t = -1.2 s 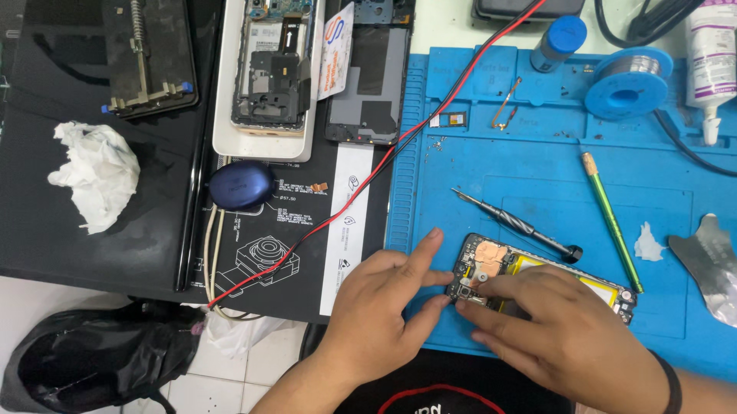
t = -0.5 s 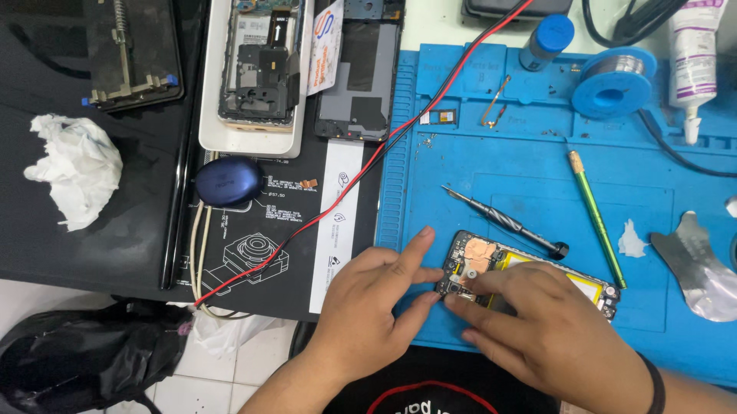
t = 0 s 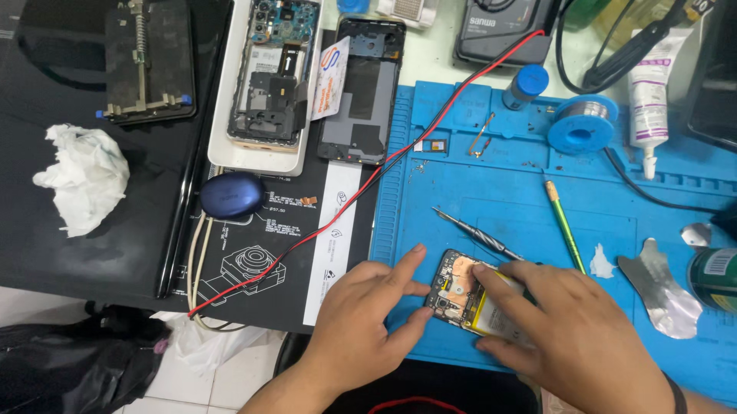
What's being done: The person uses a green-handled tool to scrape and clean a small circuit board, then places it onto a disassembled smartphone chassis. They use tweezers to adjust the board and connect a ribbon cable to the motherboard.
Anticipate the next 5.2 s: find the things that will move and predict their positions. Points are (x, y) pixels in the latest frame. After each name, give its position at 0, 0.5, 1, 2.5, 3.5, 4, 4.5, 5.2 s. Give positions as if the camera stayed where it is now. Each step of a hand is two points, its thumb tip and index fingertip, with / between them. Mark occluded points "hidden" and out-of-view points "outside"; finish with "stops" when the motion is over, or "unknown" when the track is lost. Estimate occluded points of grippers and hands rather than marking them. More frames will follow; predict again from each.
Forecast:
opened smartphone chassis with yellow-edged battery: (507, 305) (489, 299) (488, 293) (487, 292) (476, 267) (457, 278) (479, 255) (462, 209)
left hand: (426, 313)/(422, 244) (435, 333)/(413, 242) (437, 330)/(414, 239) (417, 296)/(414, 273) (417, 299)/(410, 267) (410, 317)/(405, 273) (413, 297)/(424, 288) (401, 279)/(408, 229)
right hand: (488, 349)/(482, 270) (473, 346)/(453, 261) (480, 339)/(451, 274) (398, 226)/(409, 209) (450, 176)/(434, 156) (483, 249)/(472, 231) unknown

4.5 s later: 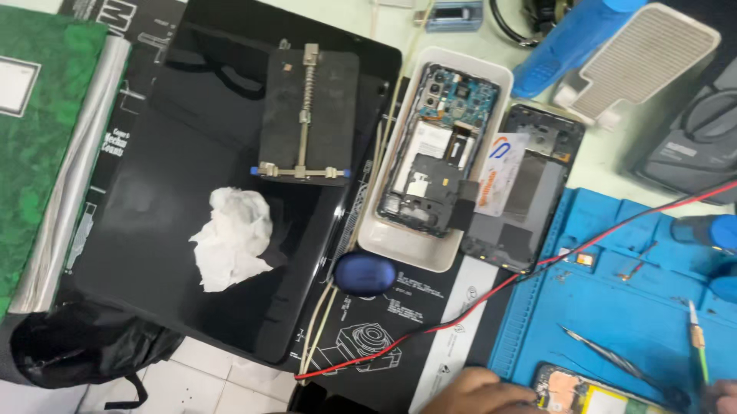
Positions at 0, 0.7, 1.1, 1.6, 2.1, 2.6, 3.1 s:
opened smartphone chassis with yellow-edged battery: (605, 401) (634, 392) (640, 379) (623, 410) (581, 412) (490, 338) (459, 338)
left hand: outside/(530, 411) outside/(554, 379) (557, 412)/(576, 374) outside/(593, 347) outside/(577, 351) (433, 375)/(442, 282) (409, 362)/(394, 272)

